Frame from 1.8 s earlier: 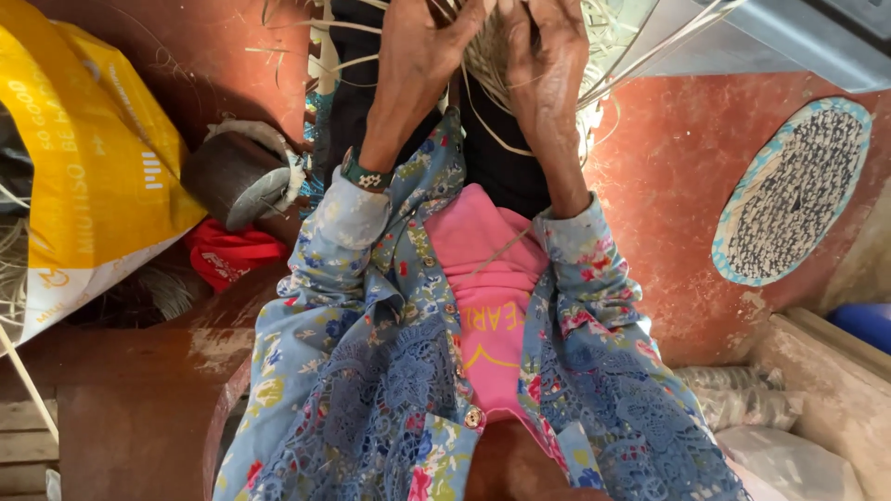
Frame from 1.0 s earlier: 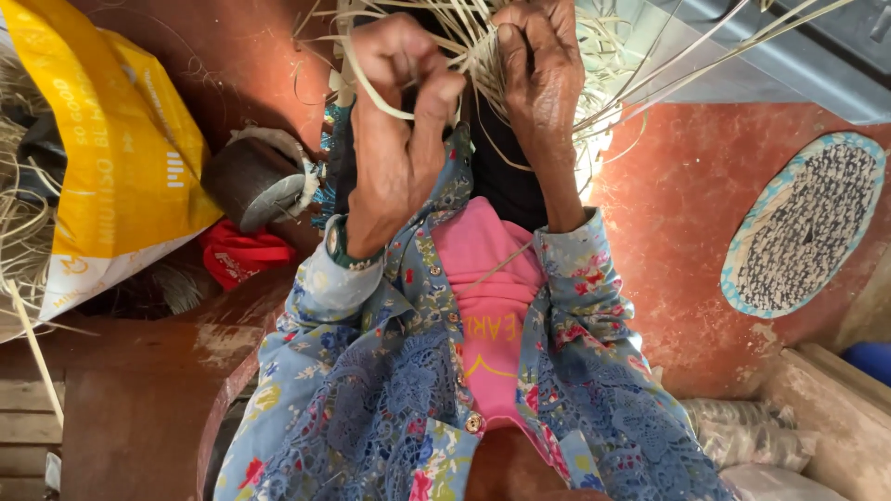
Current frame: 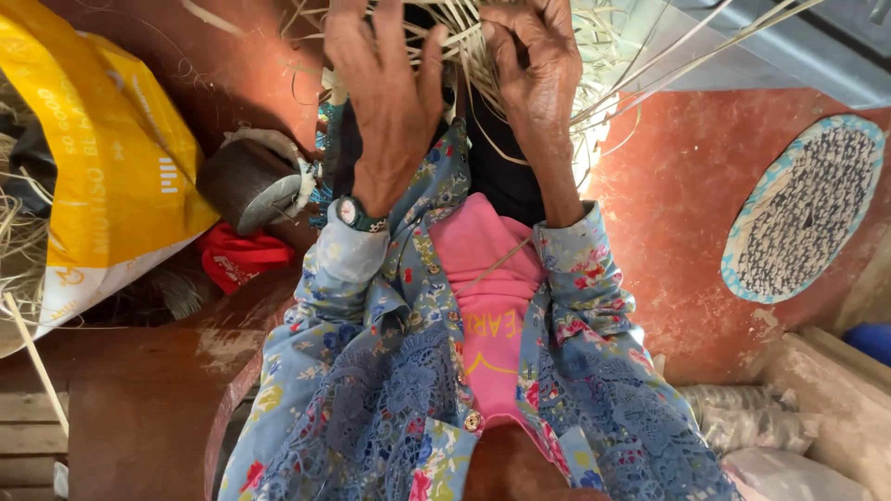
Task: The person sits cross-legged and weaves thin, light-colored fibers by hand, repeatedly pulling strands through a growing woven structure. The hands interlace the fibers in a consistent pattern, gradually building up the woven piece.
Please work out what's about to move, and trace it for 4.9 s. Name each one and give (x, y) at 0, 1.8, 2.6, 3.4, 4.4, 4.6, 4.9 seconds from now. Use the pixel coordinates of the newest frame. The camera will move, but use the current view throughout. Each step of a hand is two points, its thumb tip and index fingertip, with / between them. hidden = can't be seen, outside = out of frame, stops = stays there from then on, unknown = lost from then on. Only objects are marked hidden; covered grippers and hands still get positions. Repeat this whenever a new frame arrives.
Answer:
woven straw piece with loose fibers: (501, 39) (459, 56) (480, 56) (487, 42) (486, 45) (485, 43) (473, 41)
left hand: (444, 26)/outside (425, 51)/(422, 35) unknown

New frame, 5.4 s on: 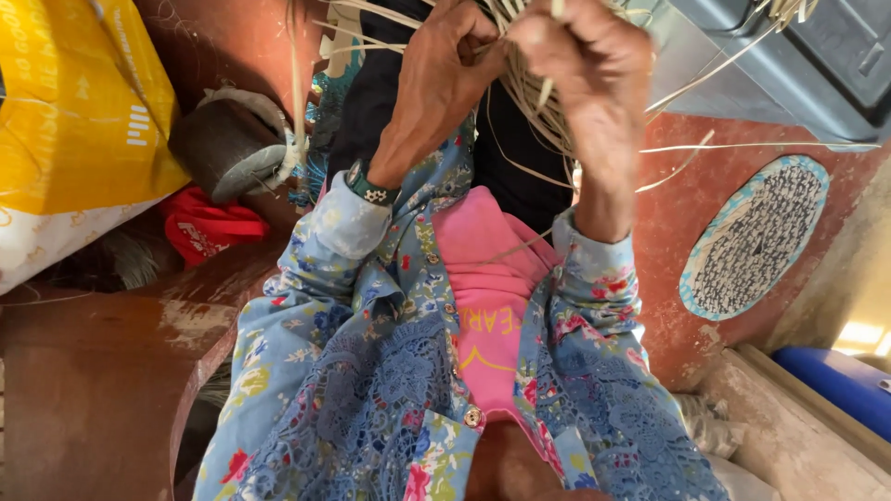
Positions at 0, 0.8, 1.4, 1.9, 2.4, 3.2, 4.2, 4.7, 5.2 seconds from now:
woven straw piece with loose fibers: (532, 42) (535, 36) (538, 37) (541, 38) (546, 40) (541, 45) (543, 39) (546, 41) (551, 43)
left hand: (503, 45)/(487, 55) (501, 44)/(496, 26) (506, 49)/(505, 32) (504, 50)/(509, 43) (509, 52)/(516, 33) (518, 37)/(518, 30) (509, 40)/(503, 39) (506, 39)/(500, 39) (516, 44)/(512, 46)
right hand: (514, 26)/(524, 43) (510, 61)/(537, 97) (518, 65)/(524, 64) (531, 64)/(530, 63) (524, 55)/(527, 58) (521, 28)/(548, 41) (510, 32)/(536, 41) (559, 34)/(569, 55) (528, 58)/(529, 59)

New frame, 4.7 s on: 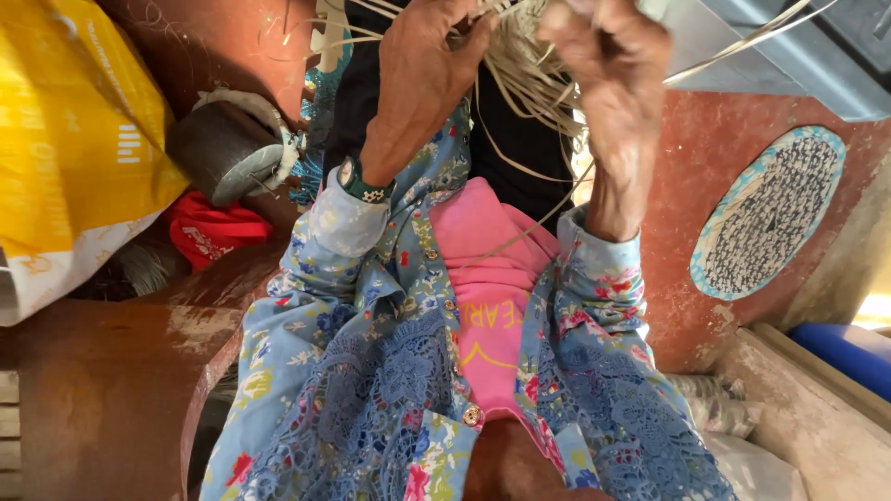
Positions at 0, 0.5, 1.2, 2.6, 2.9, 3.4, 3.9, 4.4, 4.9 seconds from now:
left hand: (487, 29)/(481, 30) (497, 35)/(493, 37) (510, 30)/(489, 35) (507, 30)/(503, 24) (503, 21)/(478, 43) (511, 34)/(506, 32) (517, 33)/(508, 38) (521, 28)/(534, 17) (511, 24)/(498, 30)
right hand: (537, 23)/(549, 45) (510, 48)/(512, 50) (522, 14)/(579, 44) (520, 33)/(525, 30) (527, 48)/(524, 49) (533, 56)/(533, 56) (527, 52)/(533, 69) (518, 6)/outside (517, 20)/(511, 22)

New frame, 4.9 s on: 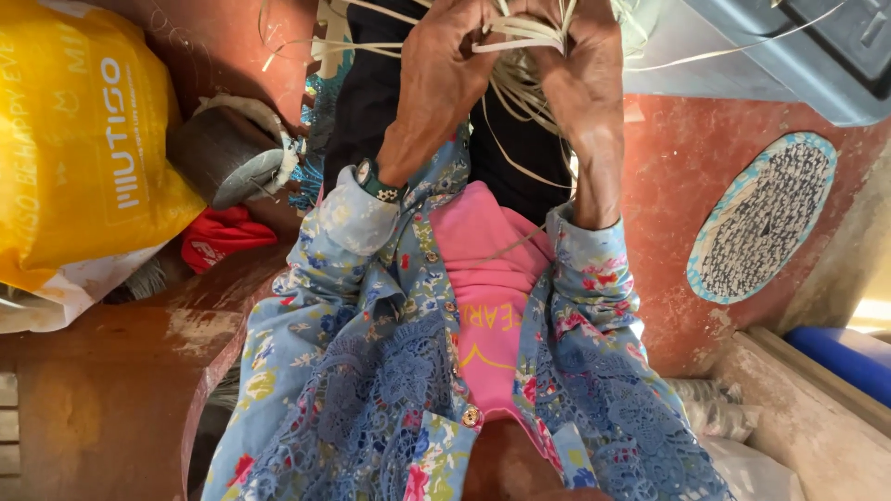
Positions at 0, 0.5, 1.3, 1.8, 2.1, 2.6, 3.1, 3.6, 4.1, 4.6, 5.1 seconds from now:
woven straw piece with loose fibers: (529, 35) (531, 37) (537, 49) (533, 53) (532, 51) (528, 40) (539, 47) (541, 57) (538, 56) (540, 50) (534, 39)
left hand: (507, 32)/(494, 38) (501, 31)/(497, 26) (513, 41)/(514, 48) (514, 45)/(526, 26) (522, 45)/(532, 18) (508, 27)/(510, 32) (507, 30)/(501, 47) (518, 46)/(498, 56) (514, 46)/(514, 47) (521, 41)/(504, 44) (503, 51)/(508, 38)
right hand: (512, 29)/(507, 31) (508, 52)/(517, 46) (523, 65)/(515, 57) (562, 29)/(554, 8) (523, 25)/(532, 46) (519, 17)/(515, 8) (518, 60)/(529, 16) (543, 75)/(572, 103) (516, 63)/(522, 65) (527, 32)/(536, 22) (539, 28)/(542, 1)

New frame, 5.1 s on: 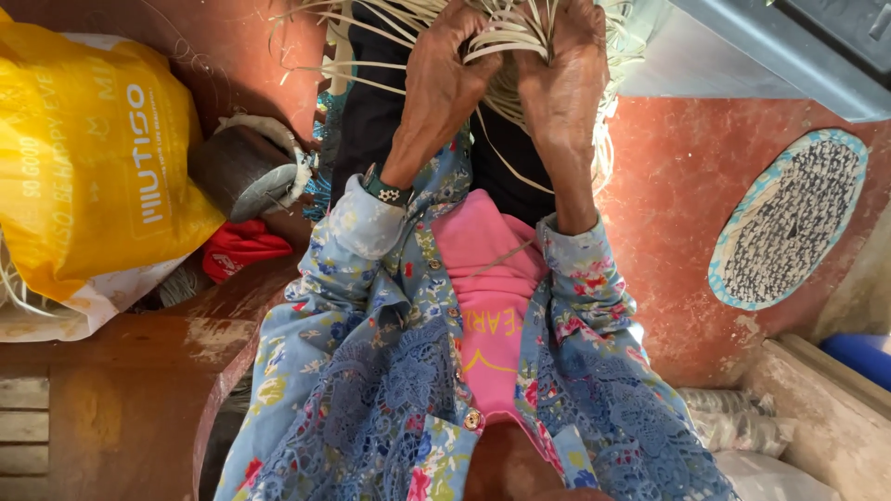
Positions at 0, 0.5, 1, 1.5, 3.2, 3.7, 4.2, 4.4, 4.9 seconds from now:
woven straw piece with loose fibers: (518, 45) (506, 45) (511, 58) (527, 56) (521, 70) (526, 62) (532, 60) (538, 60) (519, 54)
left hand: (489, 58)/(492, 45) (491, 50)/(507, 37) (502, 50)/(509, 40) (496, 55)/(487, 56) unknown
right hand: (523, 34)/(524, 7) (510, 40)/(498, 28) (496, 48)/(493, 37) (638, 90)/(646, 67) (501, 120)/(520, 78) (518, 131)/(523, 88) (491, 135)/(524, 92) (490, 138)/(525, 94) (529, 53)/(526, 51)

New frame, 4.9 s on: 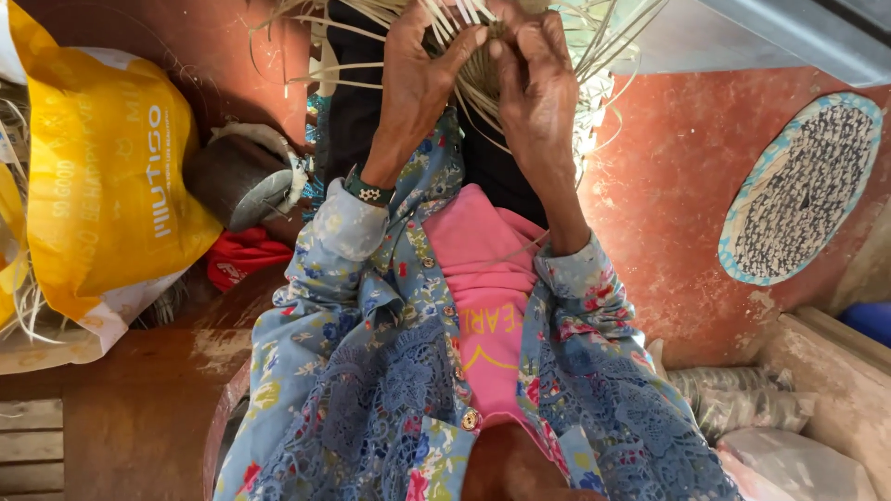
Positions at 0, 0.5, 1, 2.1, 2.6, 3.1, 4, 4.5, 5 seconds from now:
woven straw piece with loose fibers: (490, 45) (493, 53) (482, 57) (463, 45) (466, 50) (470, 54) (468, 49) stops
left hand: (484, 30)/(480, 6) (480, 28)/outside (434, 147)/(437, 144) (436, 61)/(432, 54) (434, 68)/(428, 55) (420, 51)/(427, 64) (428, 64)/(433, 73) (432, 62)/(431, 70) (428, 62)/(427, 67)
right hand: (500, 43)/(497, 41) (491, 40)/(480, 30) (472, 29)/(475, 35) (447, 54)/(445, 50) (420, 22)/(433, 37) (468, 58)/(466, 86) (447, 86)/(449, 87) (447, 69)/(458, 87) (446, 74)/(457, 87)

